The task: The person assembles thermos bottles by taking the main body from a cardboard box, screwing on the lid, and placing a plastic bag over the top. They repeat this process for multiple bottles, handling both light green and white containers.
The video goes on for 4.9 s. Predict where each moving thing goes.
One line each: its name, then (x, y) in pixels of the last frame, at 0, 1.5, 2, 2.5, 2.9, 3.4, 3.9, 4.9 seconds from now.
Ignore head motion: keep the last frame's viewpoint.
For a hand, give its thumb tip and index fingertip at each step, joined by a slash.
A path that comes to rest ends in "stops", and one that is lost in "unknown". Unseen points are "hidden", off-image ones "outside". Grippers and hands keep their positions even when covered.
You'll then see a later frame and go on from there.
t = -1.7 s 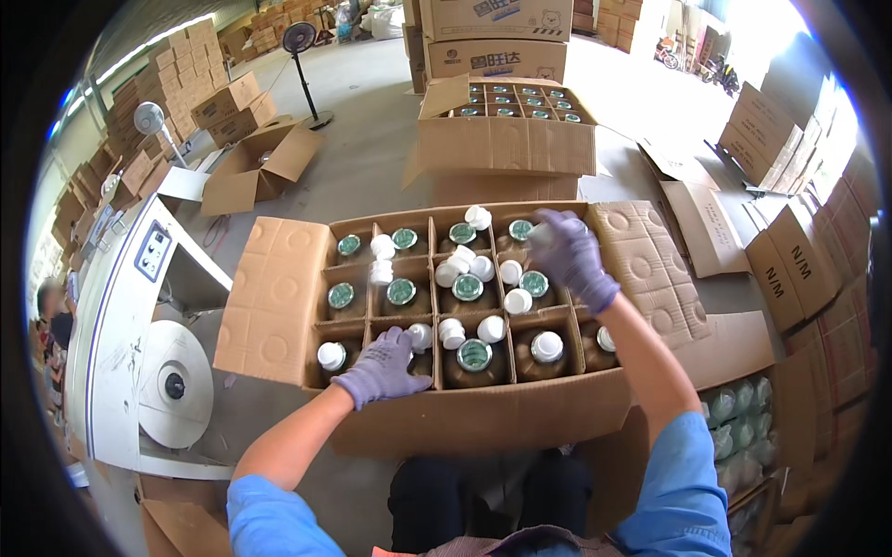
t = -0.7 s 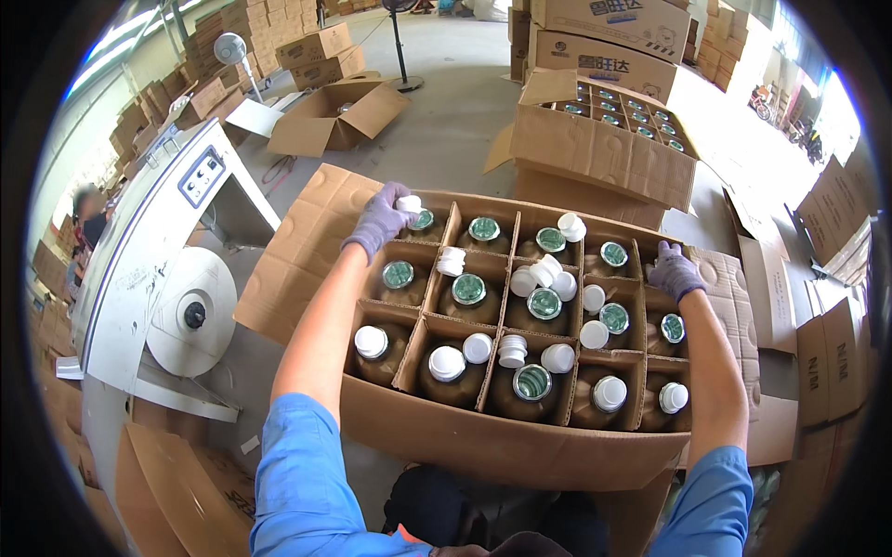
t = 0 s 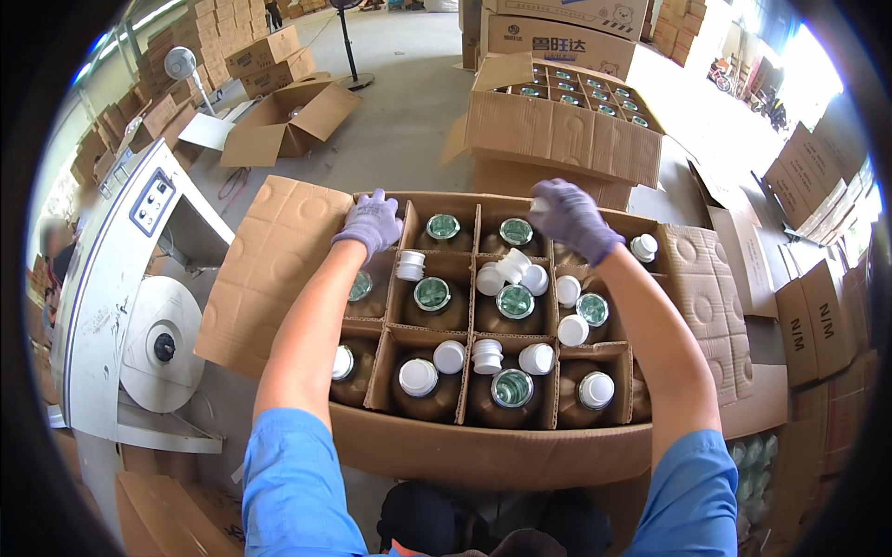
white stopper: (539, 206) (581, 238) stops
white stopper: (410, 265) (451, 226) (436, 224) stops
white stopper: (534, 278) (538, 277) hidden hidden hidden (505, 236) (506, 233) (509, 227)
white stopper: hidden hidden hidden (392, 255) (348, 286) stops
white stopper: (491, 277) (491, 277) (491, 277) (491, 277) (491, 277) (491, 277) (491, 277) (462, 261)
white stopper: (567, 290) (567, 290) (567, 290) (567, 290) (567, 290) (567, 290) (567, 290) (636, 282)
left hand: (398, 220)/(388, 210) (465, 235)/(441, 202) (412, 285)/(412, 258) (402, 270)/(393, 242) (349, 297)/(357, 259) (375, 293)/(356, 250) (370, 288)/(365, 259) (459, 274)/(462, 236)
right hand: (529, 213)/(536, 197) (540, 283)/(540, 259) (480, 218)/(491, 218) (501, 220)/(499, 212) (488, 229)/(496, 229) (484, 212)/(488, 214) (505, 234)/(493, 215) (623, 275)/(630, 259)

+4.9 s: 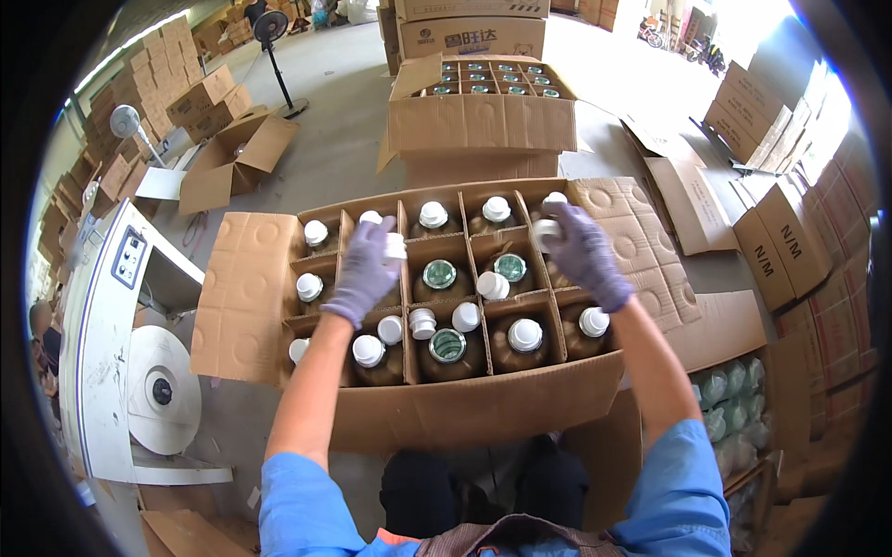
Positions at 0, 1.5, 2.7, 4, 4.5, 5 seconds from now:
white stopper: (394, 248) (382, 271) (364, 279) stops
white stopper: (545, 234) (572, 256) stops
white stopper: (492, 285) (511, 260) (505, 265) stops
white stopper: (390, 330) (390, 330) hidden (440, 269) (430, 274) (430, 274)
white stopper: (466, 317) (466, 317) hidden (440, 345) stops
white stopper: (422, 323) (422, 323) (422, 323) (422, 323) (485, 355) (553, 388)
left hand: (398, 260)/(394, 228) (402, 284)/(378, 251) (453, 274)/(451, 252) (460, 281)/(450, 244) (413, 321)/(414, 312) (556, 402)/(546, 381)
right hand: (543, 233)/(547, 218) (504, 258)/(509, 238) (474, 325)/(463, 312) (441, 359)/(444, 318) (424, 358)/(434, 313) (552, 405)/(567, 363)

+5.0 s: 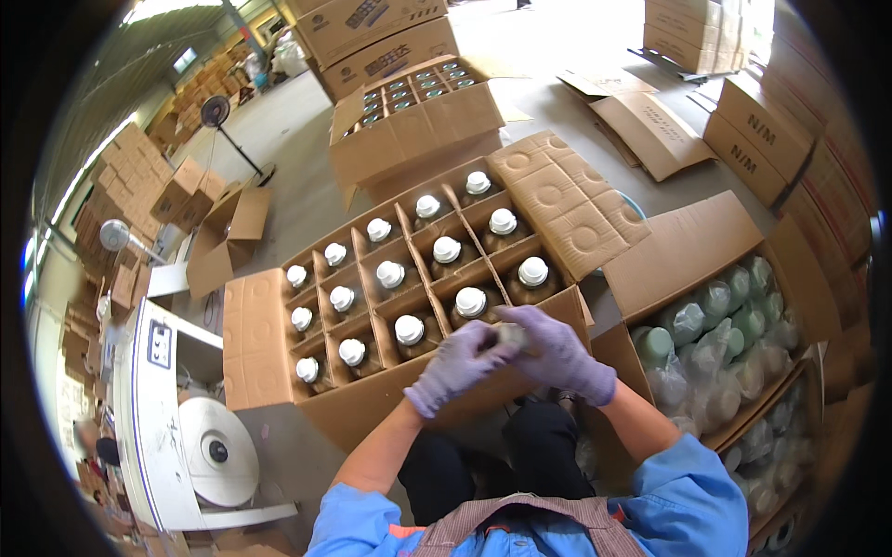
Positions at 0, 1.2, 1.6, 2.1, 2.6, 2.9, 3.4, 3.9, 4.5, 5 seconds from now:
divided cardboard box of flask liners: (411, 292) (411, 292) (411, 292) (419, 299) (429, 300) (424, 297) (428, 318) (436, 314) (449, 325) (443, 329)
silver glass flask liner: (531, 284) (531, 284) (531, 284) (531, 284) (570, 299) (571, 297) (581, 329) (560, 332) (554, 363) (584, 363)
white stopper: (478, 182) (478, 182) (478, 182) (478, 182) (504, 182) (503, 177) (510, 192) (488, 197) (467, 198) (515, 212)
white stopper: (295, 276) (295, 276) (295, 276) (295, 276) (299, 280) (299, 278) (294, 282) (293, 283) (278, 291) (290, 290)
white stopper: (426, 206) (426, 206) (426, 206) (426, 206) (448, 207) (447, 203) (444, 219) (425, 225) (396, 233) (444, 239)
white stopper: (334, 253) (334, 253) (334, 253) (334, 253) (340, 257) (341, 255) (331, 266) (325, 269) (304, 278) (328, 278)
white stopper: (378, 230) (378, 230) (378, 230) (378, 230) (391, 233) (390, 229) (381, 244) (369, 248) (340, 258) (379, 261)
white stopper: (301, 319) (301, 319) (301, 319) (301, 319) (305, 325) (304, 323) (297, 330) (294, 330) (278, 343) (289, 344)
white stopper: (341, 298) (341, 298) (341, 298) (341, 298) (351, 308) (349, 305) (338, 322) (329, 323) (305, 340) (330, 341)
white stopper: (503, 220) (503, 220) (503, 220) (503, 220) (537, 228) (539, 224) (548, 248) (525, 252) (508, 270) (554, 277)
white stopper: (446, 249) (446, 249) (446, 249) (446, 249) (474, 259) (474, 256) (473, 283) (450, 287) (416, 311) (471, 312)
white stopper: (390, 274) (401, 273) (400, 265) (400, 265) (412, 287) (410, 285) (399, 310) (380, 313) (347, 332) (391, 333)
white stopper: (408, 329) (408, 329) (408, 329) (408, 329) (433, 350) (431, 350) (422, 383) (403, 385) (369, 419) (413, 414)
left hand: (512, 348)/(506, 334) (411, 272)/(379, 256) (384, 294)/(359, 271) (307, 423)/(313, 422) unknown
right hand: (508, 351)/(506, 311) (602, 289)/(595, 284) (602, 290)/(597, 288) (599, 301)/(588, 296) (592, 295)/(585, 293) (590, 295)/(583, 294) (594, 328)/(588, 329) (597, 335)/(594, 338) (598, 345)/(602, 350) (590, 371)/(592, 376)

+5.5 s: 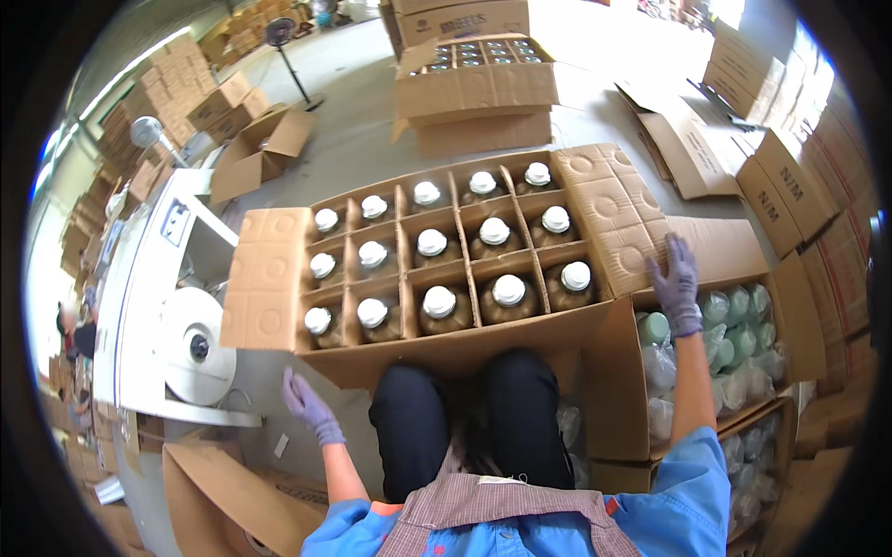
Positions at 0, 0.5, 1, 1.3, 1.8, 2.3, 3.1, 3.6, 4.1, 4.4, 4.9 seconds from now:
light green thermos body: hidden hidden hidden hidden hidden hidden hidden hidden (690, 373) (499, 465) (499, 462)
light green cup lid: hidden hidden hidden hidden hidden hidden hidden hidden (716, 443) (505, 532) hidden
left hand: (298, 377)/(288, 369) (317, 338)/(300, 327) (447, 422)/(450, 419) (363, 381)/(360, 359) (416, 425)/(415, 395) (435, 446)/(433, 438) (538, 440)/(542, 425) (546, 441)/(554, 420) (514, 428)/(496, 384) (479, 482)/(463, 448) (462, 419)/(472, 399)
right hand: (653, 262)/(660, 251) (607, 287)/(594, 285) (582, 425)/(577, 415) (567, 468)/(571, 451) (507, 472)/(514, 452) (534, 440)/(541, 423) (711, 337)/(715, 341) (738, 334)/(742, 334) (744, 369)/(745, 344) (566, 380)/(563, 367) (572, 279)/(578, 246)

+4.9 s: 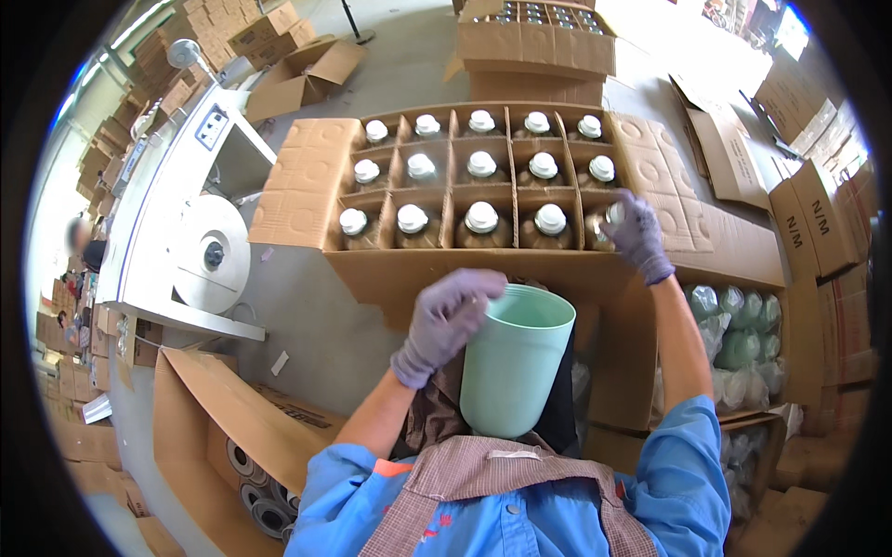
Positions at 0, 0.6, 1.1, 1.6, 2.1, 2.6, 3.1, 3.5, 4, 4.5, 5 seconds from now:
light green thermos body: (513, 359) (522, 342) (518, 366) (560, 396) (592, 398) (590, 396) (587, 393) (572, 390) (569, 415) (612, 401) (560, 395)
silver glass flask liner: (605, 228) (538, 226) (536, 293) hidden hidden hidden hidden hidden hidden hidden (509, 338)
light green cup lid: hidden hidden hidden (471, 433) (444, 432) (477, 432) (477, 432) (477, 432) (479, 420) (482, 408) hidden
left hand: (487, 295)/(498, 286) (507, 204)/(551, 203) (489, 291)/(514, 260) (517, 408)/(514, 327) (468, 440)/(470, 395) (521, 410)/(501, 353) (511, 378)/(499, 347) (498, 363)/(491, 347) (487, 450)/(484, 374) (469, 405)/(474, 380) (436, 328)/(428, 285)
right hand: (604, 220)/(615, 192) (567, 277)/(544, 230) (548, 323)/(538, 260) (622, 384)/(614, 339) (630, 415)/(633, 399) (634, 432)/(641, 407) (631, 425)/(639, 401) (621, 415)/(634, 390) (654, 427)/(645, 430) (688, 426)/(682, 416) (444, 362)/(459, 344)

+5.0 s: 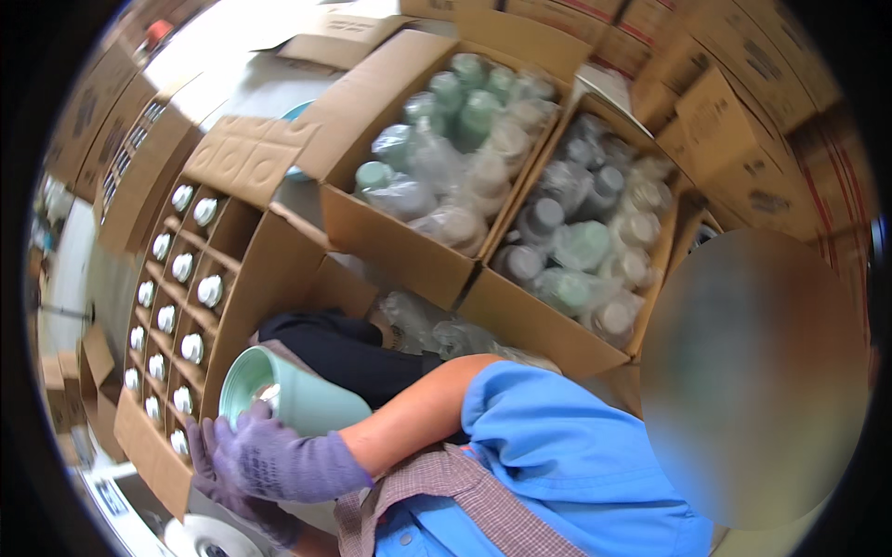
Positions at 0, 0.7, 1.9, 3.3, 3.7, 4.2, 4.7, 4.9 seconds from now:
light green thermos body: (295, 397) (301, 421) (262, 432) stops
silver glass flask liner: (265, 397) hidden (243, 402) (243, 402) (243, 402) hidden hidden hidden
light green thermos base cap: hidden hidden (296, 181) (147, 372) (137, 368) (209, 384) (229, 386) (228, 388)
left hand: (241, 447)/(215, 433) (206, 410)/(212, 386) (171, 378)/(184, 346) (150, 417)/(134, 371) (166, 395)/(129, 362) (235, 421)/(200, 380) (246, 412)/(226, 387) (238, 417)/(226, 391)
right hand: (246, 465)/(241, 445) (679, 344)/(685, 336) (365, 214)/(338, 181) (163, 369)/(148, 320) (165, 381)/(136, 325) (199, 331)/(193, 318) (246, 369)/(233, 362) (247, 379)/(234, 366)

